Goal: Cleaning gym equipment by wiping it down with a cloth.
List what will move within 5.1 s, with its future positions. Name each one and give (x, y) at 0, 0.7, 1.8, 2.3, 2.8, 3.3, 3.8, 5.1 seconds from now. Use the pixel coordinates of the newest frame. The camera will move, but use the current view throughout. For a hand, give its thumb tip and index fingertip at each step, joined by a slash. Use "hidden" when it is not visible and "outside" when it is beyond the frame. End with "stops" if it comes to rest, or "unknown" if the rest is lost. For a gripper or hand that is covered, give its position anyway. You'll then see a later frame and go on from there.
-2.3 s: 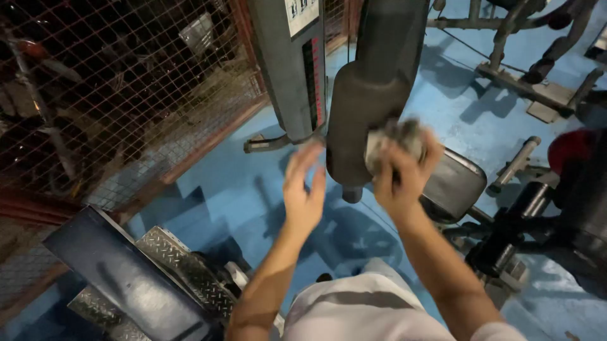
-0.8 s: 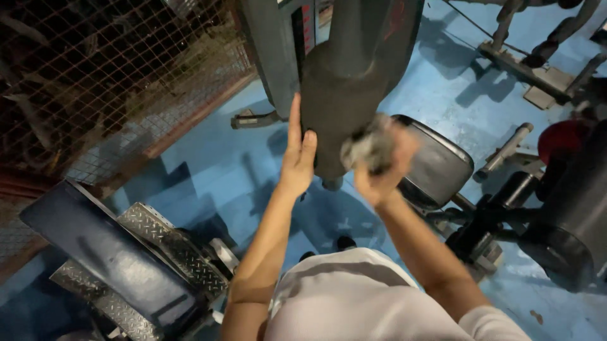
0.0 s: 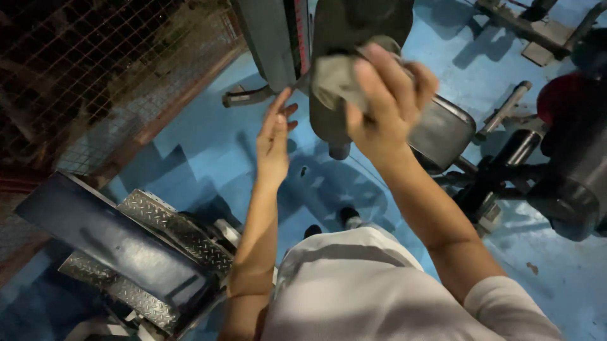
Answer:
grey cleaning cloth: (349, 78) (310, 41) (368, 130) (402, 82) (436, 89) (387, 151) (380, 123) (362, 171)
left hand: (282, 119)/(286, 93) (275, 121)/(287, 104) (346, 117)/(329, 77) (343, 126)/(326, 88) (357, 129)/(335, 99) (354, 151)/(335, 132) (410, 152)/(390, 126) (353, 164)/(363, 159)
right hand: (346, 91)/(357, 65) (314, 67)/(294, 33) (366, 138)/(374, 118) (393, 97)/(411, 77) (431, 99)/(459, 73) (386, 160)/(391, 153) (387, 179)/(430, 161) (479, 146)/(474, 138)

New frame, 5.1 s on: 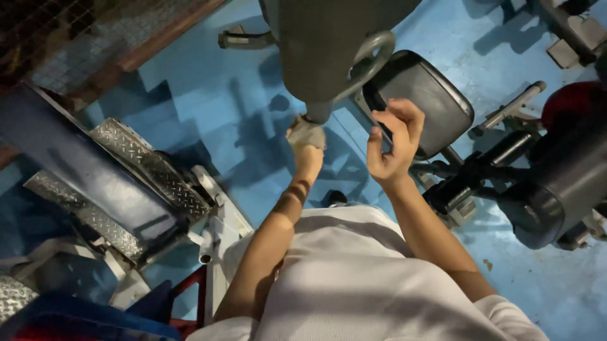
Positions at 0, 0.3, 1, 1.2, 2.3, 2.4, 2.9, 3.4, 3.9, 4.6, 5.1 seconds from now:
grey cleaning cloth: (305, 134) (309, 120) (328, 101) (312, 114) (318, 110) (319, 114) (325, 112) (320, 108) (324, 108) (323, 125) (310, 140)
left hand: (297, 125)/(310, 122) (328, 110)/(315, 100) (289, 132)/(276, 112) (288, 127)/(277, 109) (296, 137)/(300, 123) (295, 141)/(297, 124) (303, 134)/(290, 116) (289, 137)/(283, 123) (295, 145)/(283, 133) (293, 142)/(278, 130) (308, 149)/(278, 145)
right hand: (376, 123)/(371, 112) (355, 131)/(357, 112) (327, 107)/(335, 81) (314, 133)/(308, 117) (302, 125)/(312, 114) (308, 129)/(323, 129) (324, 115)/(319, 96) (330, 114)/(321, 90) (332, 125)/(330, 98) (333, 128)/(325, 118) (313, 147)/(319, 132)

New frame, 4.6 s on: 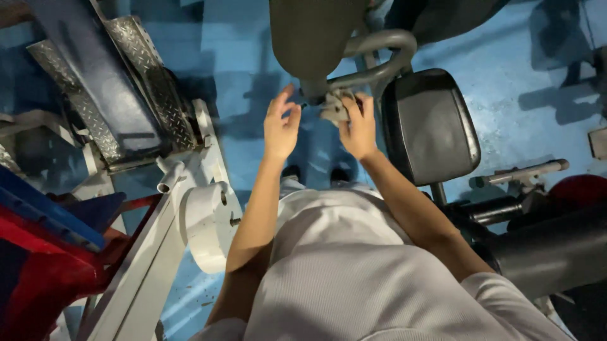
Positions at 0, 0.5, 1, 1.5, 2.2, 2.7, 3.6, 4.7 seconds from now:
grey cleaning cloth: (337, 106) (317, 115) (302, 100) (322, 117) (325, 95) (332, 91) (374, 76) (342, 57)
left hand: (299, 108)/(290, 90) (311, 123)/(284, 106) (301, 107)/(298, 88) (316, 122)/(320, 123) (305, 116)/(288, 93) (332, 129)/(323, 108) (335, 129)/(333, 109) (316, 125)/(319, 114)
right hand: (345, 114)/(341, 100) (317, 125)/(329, 112) (336, 135)/(336, 123) (327, 128)/(336, 104) (325, 104)/(317, 94) (323, 117)/(314, 94) (368, 81)/(387, 58) (345, 65)/(354, 30)

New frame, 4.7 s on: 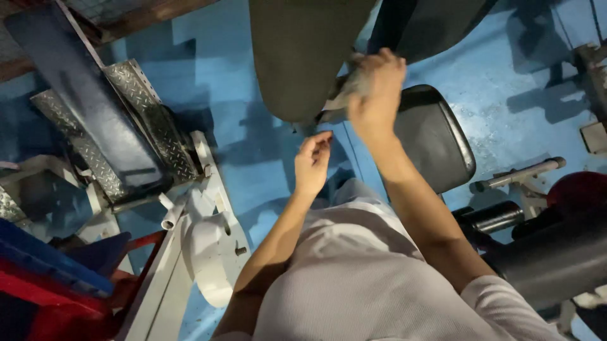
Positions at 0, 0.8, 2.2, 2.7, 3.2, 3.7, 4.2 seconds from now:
grey cleaning cloth: (351, 85) (366, 110) (296, 45) (270, 14) (271, 2) (275, 10) (276, 14)
left hand: (328, 147)/(330, 136) (331, 139)/(333, 128) (272, 144)/(213, 131) (257, 139)/(205, 130) (252, 143)/(200, 132) (259, 141)/(208, 129) (260, 141)/(209, 128)
right hand: (354, 91)/(361, 60) (374, 109)/(368, 92) (315, 35)/outside (270, 1)/(266, 9) (281, 12)/outside (296, 9)/(268, 15) (292, 11)/(266, 18)

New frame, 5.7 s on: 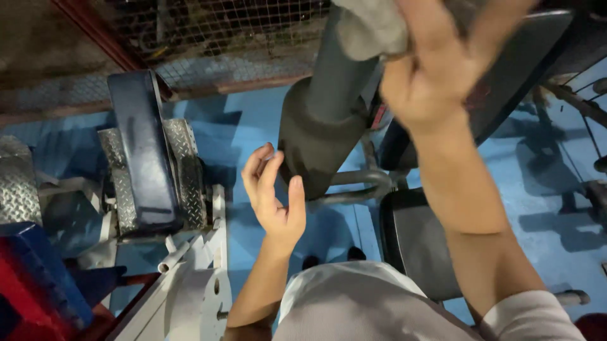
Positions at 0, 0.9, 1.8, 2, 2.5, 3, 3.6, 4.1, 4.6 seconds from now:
grey cleaning cloth: (372, 27) outside outside outside outside outside outside outside hidden
left hand: (299, 178)/(281, 155) (367, 60)/(367, 14) outside outside outside outside outside outside outside
right hand: (401, 25)/outside (378, 33)/(370, 29) outside outside outside outside outside outside unknown

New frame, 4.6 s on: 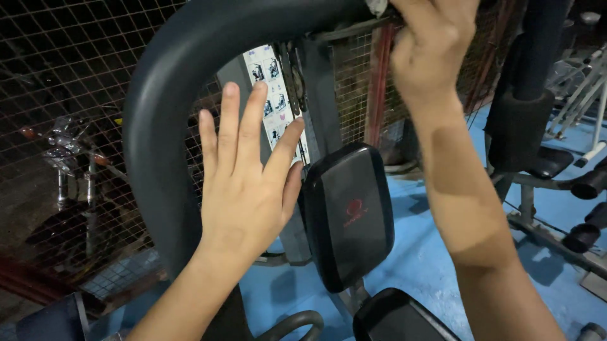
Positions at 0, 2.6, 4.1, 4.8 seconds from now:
left hand: (299, 160)/(298, 118) (363, 73)/(366, 5) (370, 53)/outside (383, 47)/outside

